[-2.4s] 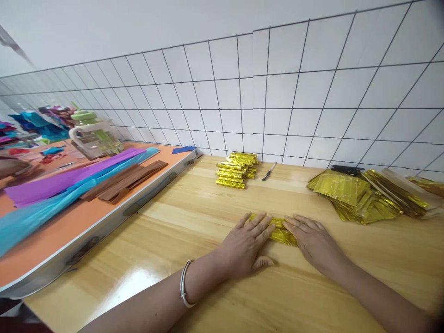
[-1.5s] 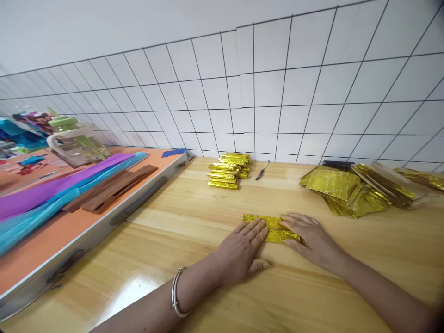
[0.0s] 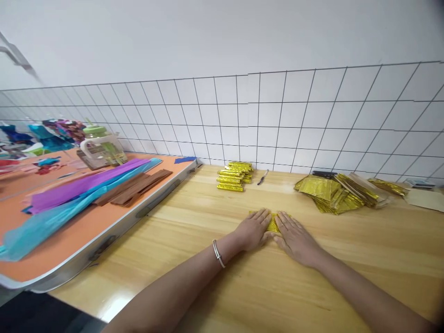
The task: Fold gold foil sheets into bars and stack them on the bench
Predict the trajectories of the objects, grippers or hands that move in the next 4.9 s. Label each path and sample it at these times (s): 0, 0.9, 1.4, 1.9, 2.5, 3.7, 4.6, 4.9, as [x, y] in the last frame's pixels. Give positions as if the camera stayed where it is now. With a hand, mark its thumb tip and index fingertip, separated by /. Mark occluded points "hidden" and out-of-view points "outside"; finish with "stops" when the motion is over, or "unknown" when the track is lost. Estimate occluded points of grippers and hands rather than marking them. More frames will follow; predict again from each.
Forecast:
folded gold foil sheet: [273, 223] [270, 222] [267, 227] [264, 228] [271, 222] [272, 222] stops
left hand: [272, 234]/[273, 216] [257, 238]/[265, 221] [267, 263]/[269, 236] [265, 263]/[268, 235] [269, 262]/[271, 235] [266, 232]/[276, 218] [271, 234]/[275, 217] [268, 243]/[274, 216]
right hand: [276, 240]/[275, 218] [281, 243]/[274, 221] [278, 223]/[272, 217] [264, 223]/[260, 209] [278, 200]/[276, 191] [285, 236]/[276, 222] [285, 235]/[277, 213] [287, 245]/[276, 212]

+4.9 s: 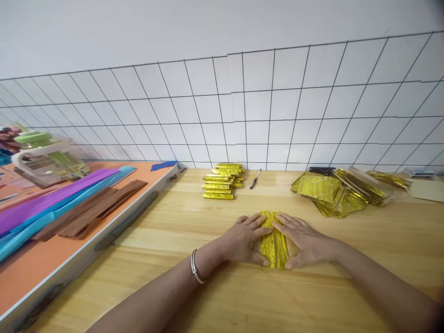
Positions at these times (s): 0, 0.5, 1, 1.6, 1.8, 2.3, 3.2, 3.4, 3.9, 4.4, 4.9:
folded gold foil sheet: [275, 240] [274, 236] [274, 236] [274, 236] [274, 236] [272, 236] [272, 235] [273, 234] stops
left hand: [268, 269]/[273, 230] [265, 267]/[274, 224] [266, 264]/[277, 240] [266, 264]/[276, 239] unknown
right hand: [291, 267]/[275, 224] [292, 263]/[272, 219] [292, 262]/[272, 219] [292, 265]/[281, 231] [300, 257]/[286, 241] [292, 257]/[281, 255] [292, 257]/[283, 257] [292, 257]/[284, 256] [287, 256]/[281, 253] [288, 254]/[286, 255] [285, 250]/[288, 255]

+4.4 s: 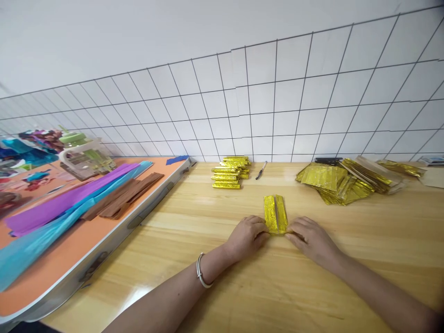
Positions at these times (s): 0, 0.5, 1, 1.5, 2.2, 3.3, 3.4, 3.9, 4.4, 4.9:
left hand: [269, 235]/[270, 235] [267, 229]/[266, 234] [268, 230]/[266, 234] [268, 230]/[267, 233] [267, 230]/[265, 233] [274, 253]/[282, 245] [275, 252]/[283, 243] [276, 253]/[289, 240] stops

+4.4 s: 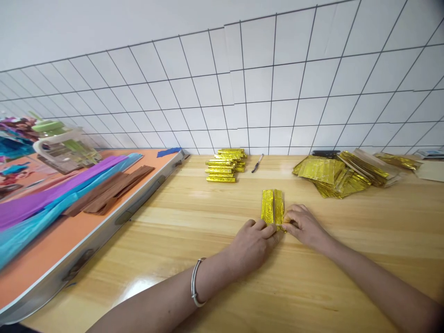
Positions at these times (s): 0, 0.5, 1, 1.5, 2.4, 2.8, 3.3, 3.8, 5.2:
folded gold foil sheet: [273, 210] [272, 210] [272, 209] [272, 209] [288, 220] [283, 226] [286, 235] [279, 234] [274, 222]
left hand: [273, 246]/[285, 234] [273, 245]/[285, 233] [276, 258]/[282, 237] [283, 264]/[280, 235] [272, 241]/[275, 232] [272, 241]/[271, 231] [268, 230]/[270, 228] [270, 213]/[273, 212] [275, 250]/[273, 204]
right hand: [283, 225]/[288, 227] [285, 228]/[286, 225] [287, 227]/[282, 225] [286, 229]/[279, 231] [283, 256]/[271, 250] [291, 230]/[280, 226] [299, 229]/[301, 235] [290, 223]/[281, 215] unknown

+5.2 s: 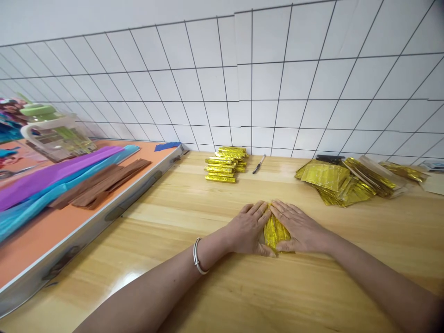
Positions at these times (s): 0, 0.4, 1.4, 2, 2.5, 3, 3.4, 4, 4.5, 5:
left hand: [275, 260]/[275, 209] [273, 258]/[275, 212] [275, 259]/[279, 221] [275, 257]/[275, 244] [271, 245]/[270, 244] [272, 248]/[273, 246] [272, 244]/[271, 244] [271, 239]/[267, 242] [268, 240]/[262, 240] [268, 240]/[263, 241]

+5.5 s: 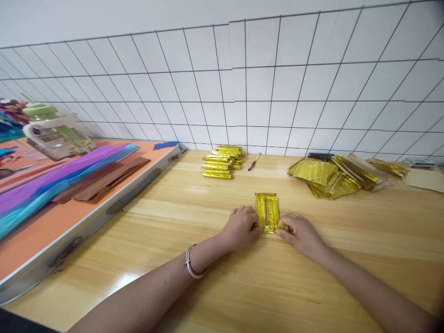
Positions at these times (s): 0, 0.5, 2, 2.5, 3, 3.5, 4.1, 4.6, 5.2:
left hand: [260, 228]/[255, 229] [260, 233]/[258, 230] [259, 227]/[254, 231] [260, 229]/[255, 228] [265, 239]/[272, 237] [266, 244]/[276, 236] [266, 245]/[277, 236] [265, 244]/[277, 237] [267, 245]/[276, 239]
right hand: [278, 231]/[285, 233] [279, 232]/[283, 235] [279, 233]/[284, 238] [280, 232]/[287, 237] [282, 229]/[285, 235] [282, 232]/[282, 229] [282, 235]/[281, 229] [281, 237]/[282, 233] [291, 249]/[278, 239]

